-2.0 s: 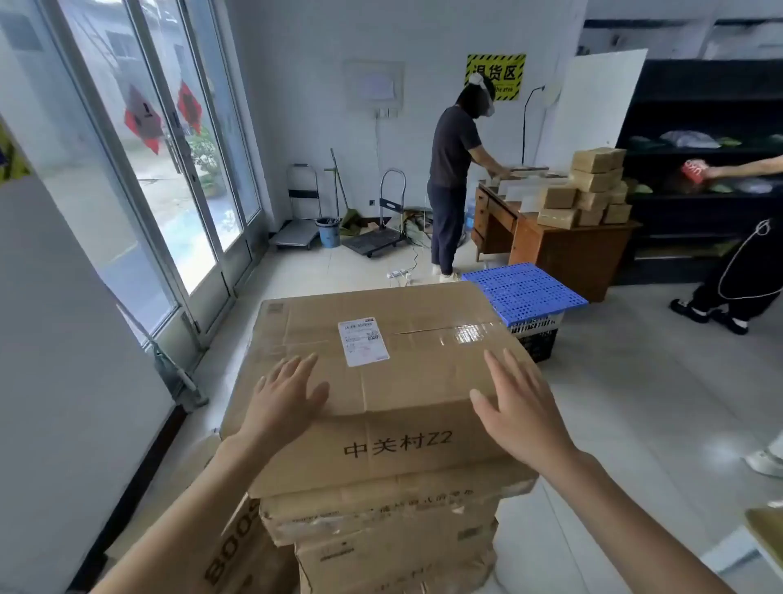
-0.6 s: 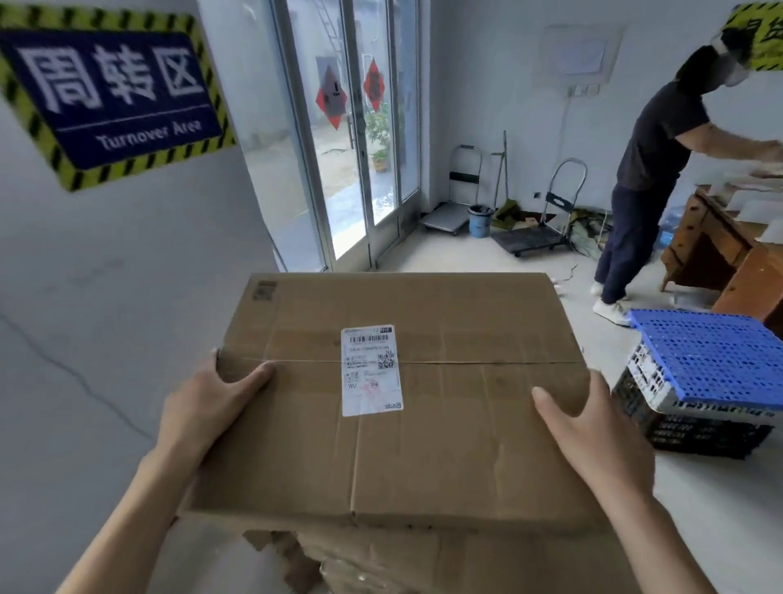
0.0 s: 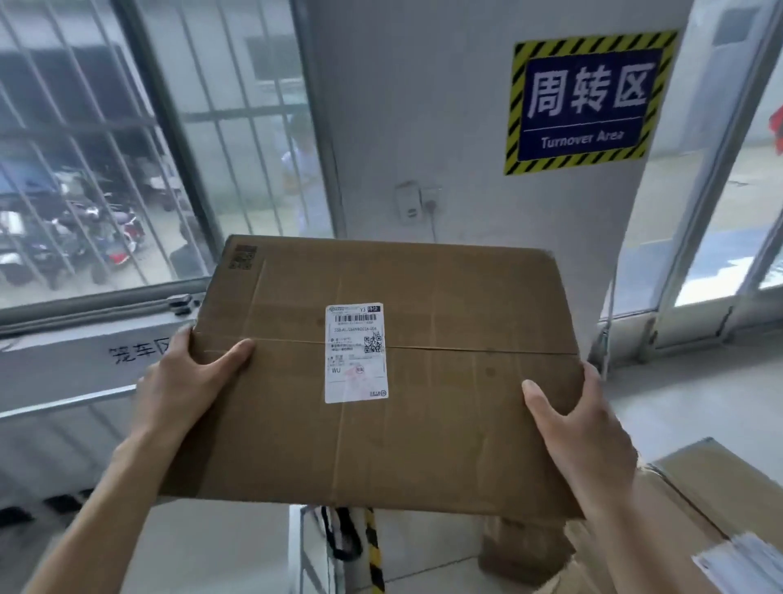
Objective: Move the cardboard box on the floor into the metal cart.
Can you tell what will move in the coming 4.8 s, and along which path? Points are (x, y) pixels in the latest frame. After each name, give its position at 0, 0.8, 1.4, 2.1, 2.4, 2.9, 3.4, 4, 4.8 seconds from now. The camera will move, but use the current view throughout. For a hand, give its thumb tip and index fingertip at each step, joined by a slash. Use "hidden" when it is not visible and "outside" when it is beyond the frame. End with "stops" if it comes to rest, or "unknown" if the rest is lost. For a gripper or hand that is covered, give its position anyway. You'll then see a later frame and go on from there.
large brown cardboard box with corner QR code: (382, 367) (66, 496) (117, 494) (202, 544) (218, 571) (234, 547) (251, 488) stops
left hand: (248, 339)/(203, 327) outside (25, 502)/outside (146, 554)/(132, 557) outside outside/(194, 581) (222, 535)/(221, 507) (194, 500)/(201, 474) (270, 579)/(306, 519)
right hand: (528, 381)/(577, 364) (191, 470)/(244, 443) (204, 484)/(243, 467) (270, 541)/(295, 534) (277, 571)/(302, 553) outside/(275, 555) (276, 517)/(288, 498) (229, 498)/(248, 476) outside

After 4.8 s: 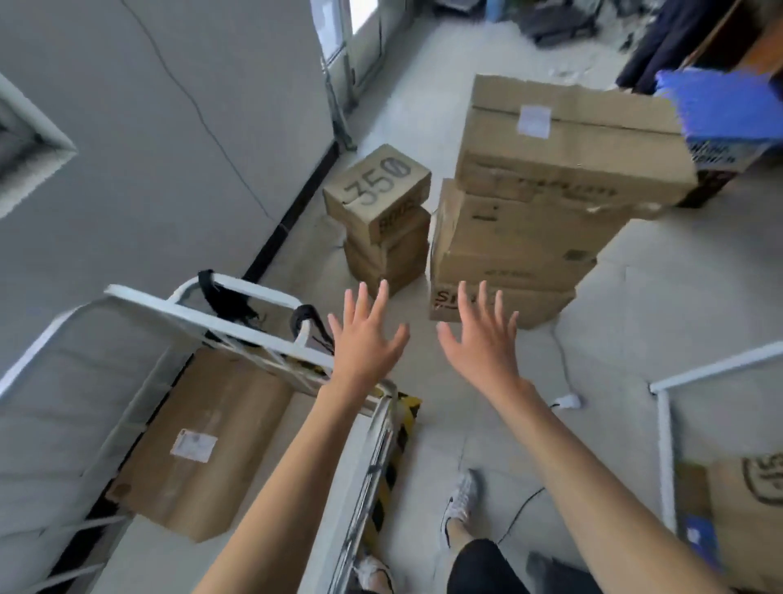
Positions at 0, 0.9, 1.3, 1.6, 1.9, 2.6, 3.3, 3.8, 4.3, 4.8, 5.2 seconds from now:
brown cardboard box with crossed tape and dark seam: (569, 137) (569, 137) (569, 137) (572, 135) (564, 131) (388, 235) (253, 451) (171, 515) (253, 502) (281, 484) (310, 483)
left hand: (405, 321)/(380, 279) (577, 151)/(559, 121) (532, 133)/(511, 108) (511, 112)/(468, 106) (498, 108)/(453, 117) (331, 284)/(264, 357) outside outside outside (238, 565)/outside (291, 555)/(279, 583)
right hand: (442, 321)/(465, 283) (642, 186)/(672, 163) (656, 162)/(685, 145) (656, 136)/(687, 135) (646, 116)/(672, 117) (440, 165)/(436, 146) (291, 328)/(287, 294) (235, 392)/(247, 348) (285, 425)/(300, 398) (306, 420)/(311, 399) (335, 425)/(336, 401)

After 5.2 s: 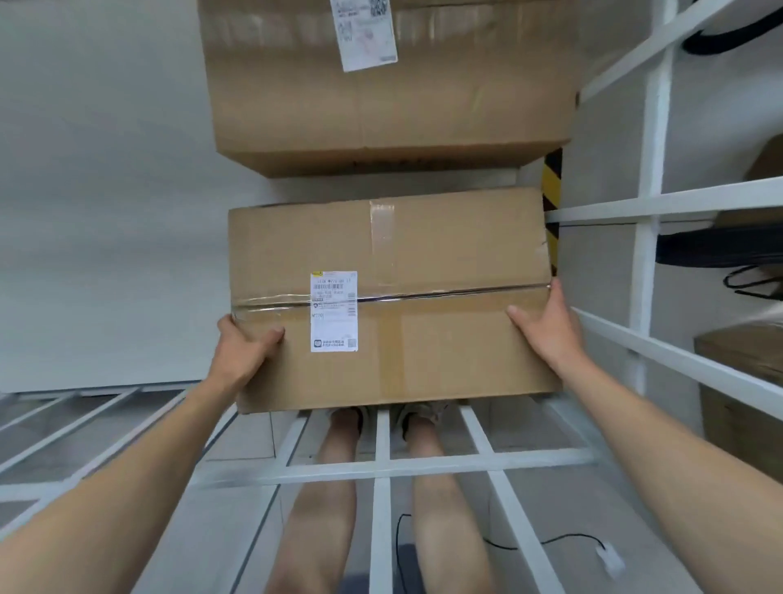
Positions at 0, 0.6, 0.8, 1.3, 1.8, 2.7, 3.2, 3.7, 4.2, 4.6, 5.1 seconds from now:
brown cardboard box with crossed tape and dark seam: (391, 300) (395, 260) (395, 262) (417, 283) stops
left hand: (282, 330)/(241, 323) (300, 309)/(255, 264) (294, 309)/(260, 265) (368, 326)/(331, 216) unknown
right hand: (509, 306)/(549, 279) (456, 281)/(488, 254) (472, 290)/(494, 259) (522, 321)/(547, 249) unknown

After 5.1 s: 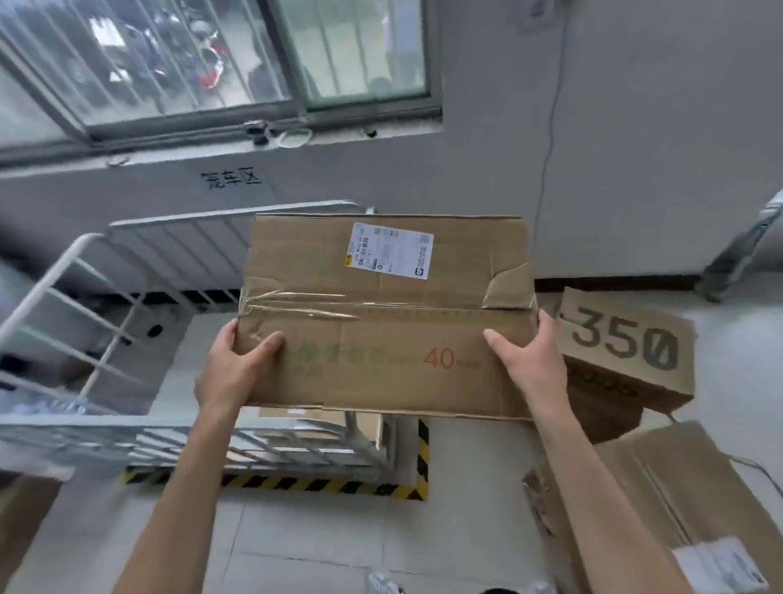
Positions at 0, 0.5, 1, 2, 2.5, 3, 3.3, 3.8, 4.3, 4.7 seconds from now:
cardboard box with red 40 and green print: (388, 315) (204, 355) (227, 313) (306, 315) (318, 285) (314, 278) stops
left hand: (278, 332)/(245, 318) (67, 385)/(45, 386) (139, 314)/(119, 315) (270, 327)/(253, 315) (306, 307)/(301, 293) (301, 301)/(297, 286) (272, 294)/(272, 279) (285, 305)/(299, 280) (440, 473)/(471, 437) (556, 570)/(587, 535)
right hand: (487, 330)/(539, 307) (269, 354)/(308, 321) (280, 304)/(316, 290) (331, 329)/(348, 316) (326, 311)/(342, 295) (325, 309)/(336, 292) (299, 305)/(310, 286) (306, 329)/(334, 305) (452, 544)/(516, 569) outside

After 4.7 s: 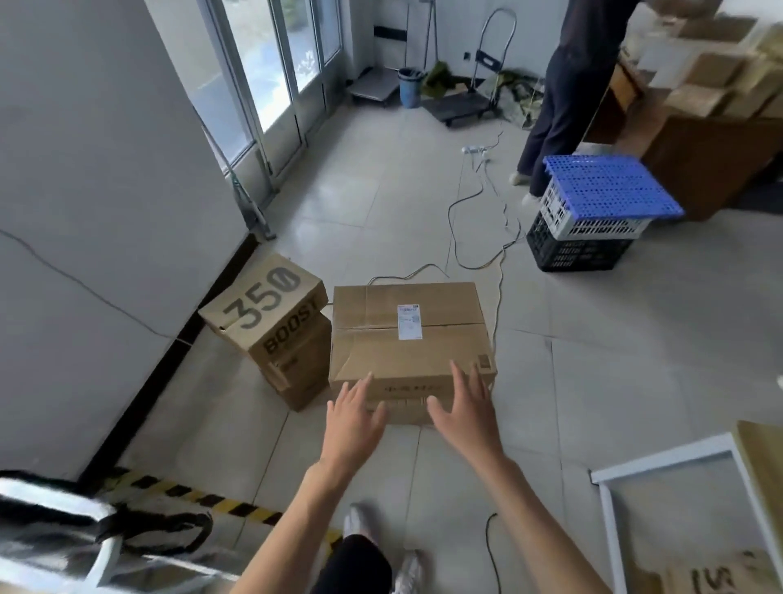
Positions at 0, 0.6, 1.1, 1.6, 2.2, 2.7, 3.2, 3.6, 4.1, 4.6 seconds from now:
creased cardboard box with central white label: (410, 337) (410, 337) (410, 337) (407, 330) (387, 305) (202, 453) outside outside outside outside
left hand: (382, 401)/(368, 372) (378, 360)/(369, 348) (365, 355)/(344, 344) (355, 327)/(337, 331) (319, 318)/(293, 333) outside unknown
right hand: (431, 397)/(454, 360) (463, 369)/(475, 351) (464, 359)/(478, 344) (464, 318)/(480, 320) (453, 275)/(464, 270) (286, 317)/(285, 296) outside outside outside outside

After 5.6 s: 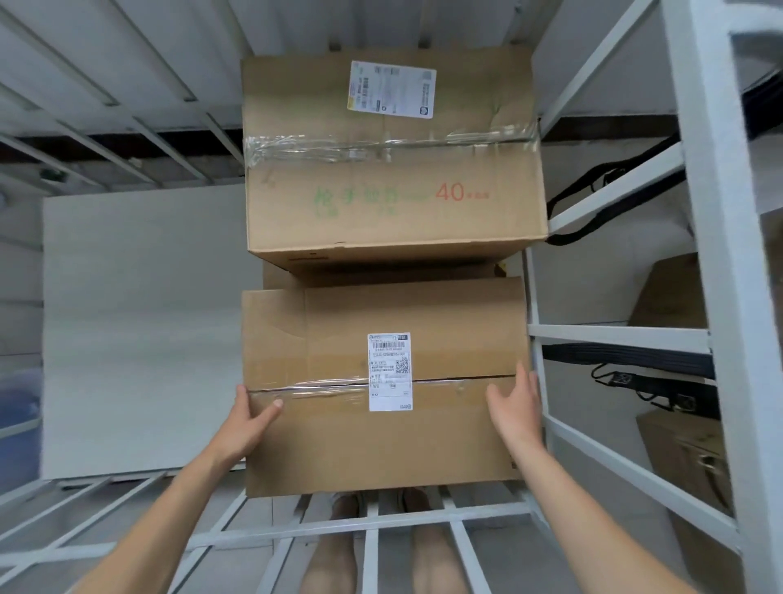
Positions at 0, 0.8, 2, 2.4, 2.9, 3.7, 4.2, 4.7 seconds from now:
creased cardboard box with central white label: (385, 386) (398, 370) (398, 370) (398, 370) (398, 370) (398, 370) (398, 370) hidden
left hand: (282, 401)/(260, 379) (549, 584)/(495, 440) outside outside outside outside outside unknown
right hand: (492, 387)/(520, 364) (693, 528)/(741, 426) outside outside outside outside outside unknown

